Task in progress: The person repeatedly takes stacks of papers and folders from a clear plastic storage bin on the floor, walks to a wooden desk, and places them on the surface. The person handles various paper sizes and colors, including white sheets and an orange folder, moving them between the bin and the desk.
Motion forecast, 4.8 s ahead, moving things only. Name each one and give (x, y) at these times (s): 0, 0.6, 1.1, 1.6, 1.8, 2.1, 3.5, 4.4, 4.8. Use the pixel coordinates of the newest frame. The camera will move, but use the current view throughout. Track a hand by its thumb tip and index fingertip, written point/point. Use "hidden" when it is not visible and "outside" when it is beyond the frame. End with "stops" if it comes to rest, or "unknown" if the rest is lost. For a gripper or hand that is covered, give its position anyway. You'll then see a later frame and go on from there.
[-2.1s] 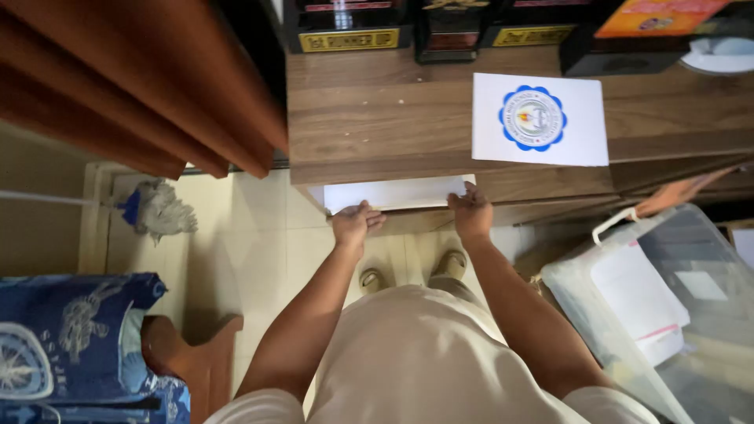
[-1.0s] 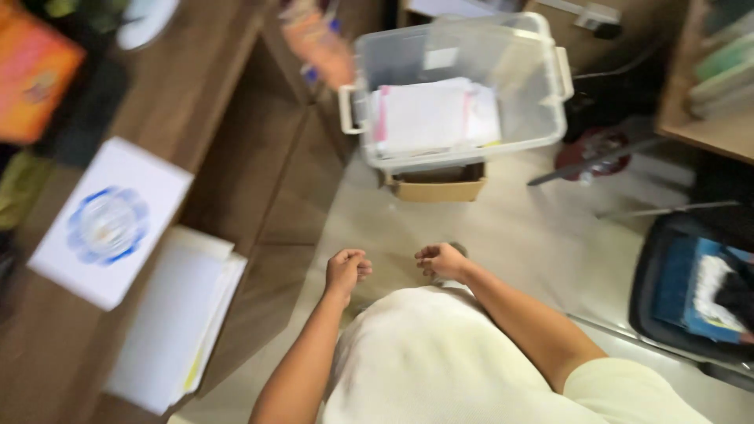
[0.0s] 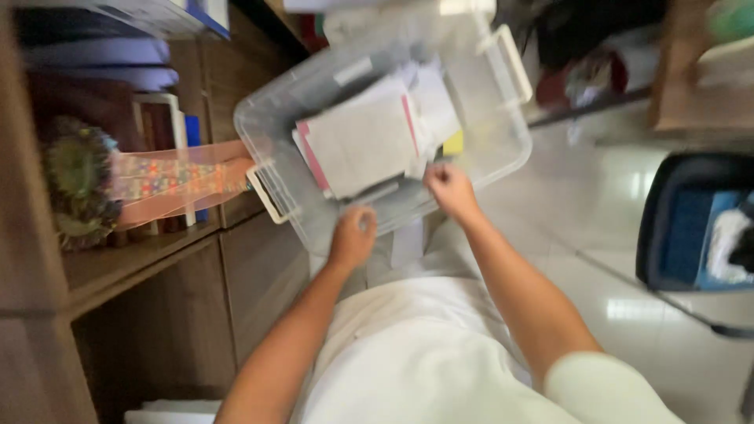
white paper stack with pink-edged sheet: (359, 144) (350, 149) (379, 139) (474, 212) (550, 224) (674, 263) outside outside outside
left hand: (372, 219)/(370, 214) (351, 205)/(353, 201) (337, 168)/(330, 155) (436, 187)/(444, 169) (522, 192)/(525, 186) (634, 236)/(632, 230) outside outside outside
right hand: (427, 180)/(428, 180) (388, 151)/(404, 147) (392, 144)/(388, 141) (512, 199)/(502, 191) (643, 246)/(636, 234) outside outside outside outside

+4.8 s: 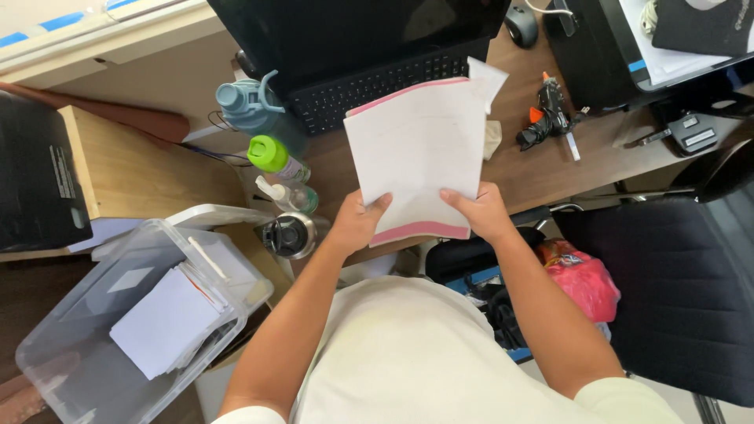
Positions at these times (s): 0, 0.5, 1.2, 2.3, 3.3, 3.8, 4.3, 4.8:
white paper stack with pink-edged sheet: (418, 161) (422, 183) (413, 201) outside (330, 412) (466, 180) (415, 174) (417, 162)
left hand: (390, 197)/(396, 191) (390, 199)/(390, 194) (394, 219)/(391, 207) outside (299, 423)/(298, 414) (397, 241)/(372, 192) (399, 207)/(395, 177) (382, 188)/(386, 177)
right hand: (444, 194)/(442, 189) (435, 190)/(435, 176) (456, 174)/(443, 179) outside (342, 391)/(336, 379) (481, 206)/(474, 200) (461, 181)/(455, 177) (421, 166)/(420, 155)

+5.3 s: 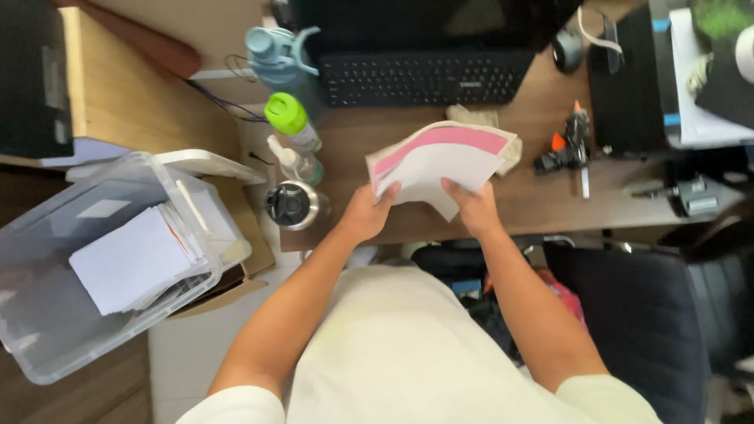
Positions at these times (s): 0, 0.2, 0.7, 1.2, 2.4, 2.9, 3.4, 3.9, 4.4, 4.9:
white paper stack with pink-edged sheet: (439, 165) (437, 167) (352, 232) (194, 420) outside outside outside outside outside outside
left hand: (398, 187)/(398, 187) (393, 207)/(392, 200) (280, 318)/(294, 294) outside outside outside outside outside outside outside
right hand: (443, 182)/(444, 171) (440, 200)/(440, 184) (385, 274)/(366, 240) outside outside outside outside outside outside outside

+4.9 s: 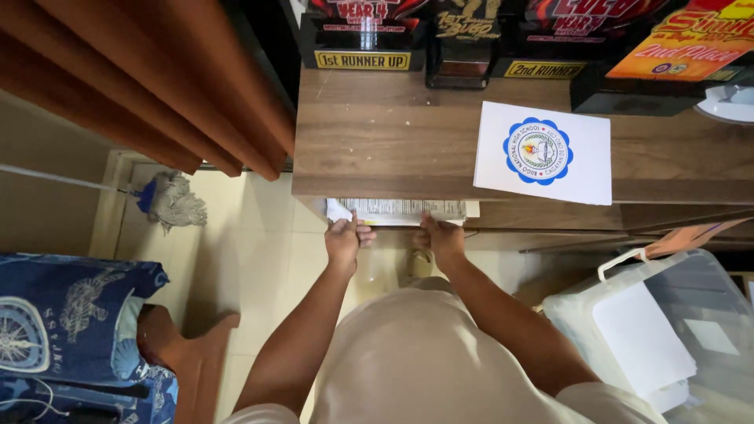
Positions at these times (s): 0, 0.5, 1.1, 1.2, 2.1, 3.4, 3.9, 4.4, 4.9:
white paper stack with pink-edged sheet: (396, 211) (391, 171) stops
white printed document stack: (642, 339) (642, 339) (642, 339) (642, 339) (642, 339) (658, 343) (682, 376) outside outside
left hand: (354, 215)/(362, 224) (378, 302)/(377, 309) (494, 402)/(491, 405) (518, 420)/(513, 421) (640, 332)/(631, 324) (679, 331)/(652, 311) (702, 367)/(696, 364) outside outside
right hand: (425, 215)/(424, 222) (439, 314)/(430, 313) outside outside (703, 417)/(698, 412) (645, 364)/(658, 379) (680, 380)/(661, 374) outside outside

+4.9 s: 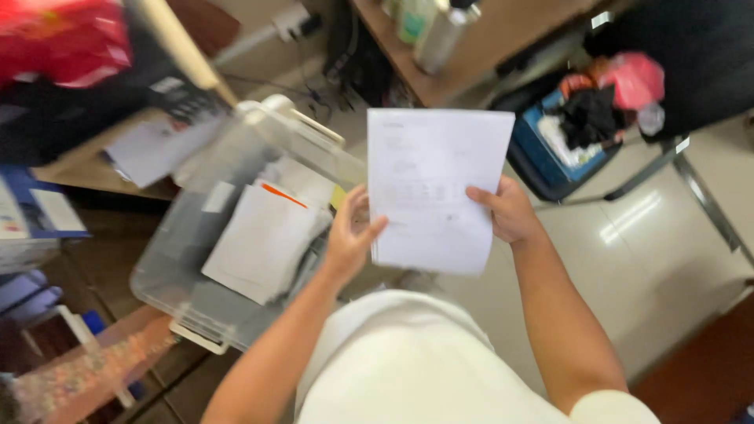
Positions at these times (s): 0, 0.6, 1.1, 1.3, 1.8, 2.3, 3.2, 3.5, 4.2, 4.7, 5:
white printed document stack: (434, 188) (568, 170) (569, 87) (573, 50) outside outside (450, 262) (399, 379) outside outside outside
left hand: (388, 222)/(366, 188) (542, 159)/(540, 156) (560, 82)/(559, 70) (566, 36)/(569, 28) outside outside (510, 367)/(499, 345) outside/(497, 423) outside outside outside
right hand: (470, 192)/(464, 175) (608, 180)/(601, 167) (591, 96)/(595, 82) (590, 56)/(602, 35) outside outside (480, 245)/(457, 242) (437, 384)/(418, 380) outside outside outside

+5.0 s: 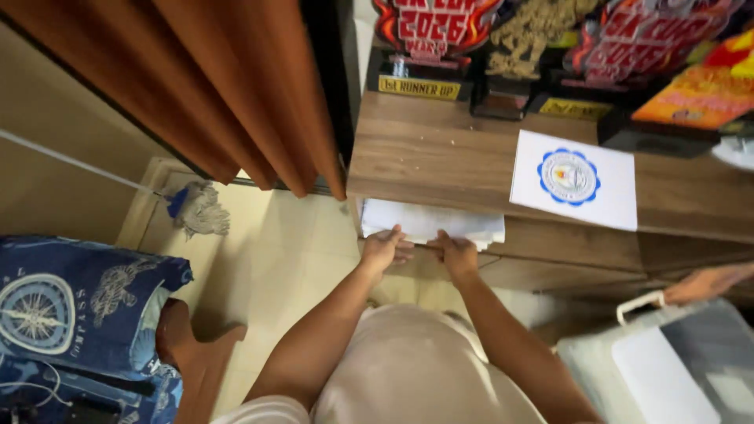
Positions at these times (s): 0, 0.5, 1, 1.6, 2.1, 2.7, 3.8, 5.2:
loose blank white sheets: (660, 375) (660, 375) (660, 375) (660, 375) (660, 375) (660, 375) (695, 378) outside
left hand: (397, 225)/(405, 236) (411, 262)/(416, 267) (482, 349)/(475, 356) outside outside (651, 384)/(652, 364) (722, 397)/(698, 387) outside
right hand: (440, 232)/(432, 243) (442, 254)/(433, 267) (541, 411)/(522, 412) outside outside outside (718, 406)/(729, 401) outside

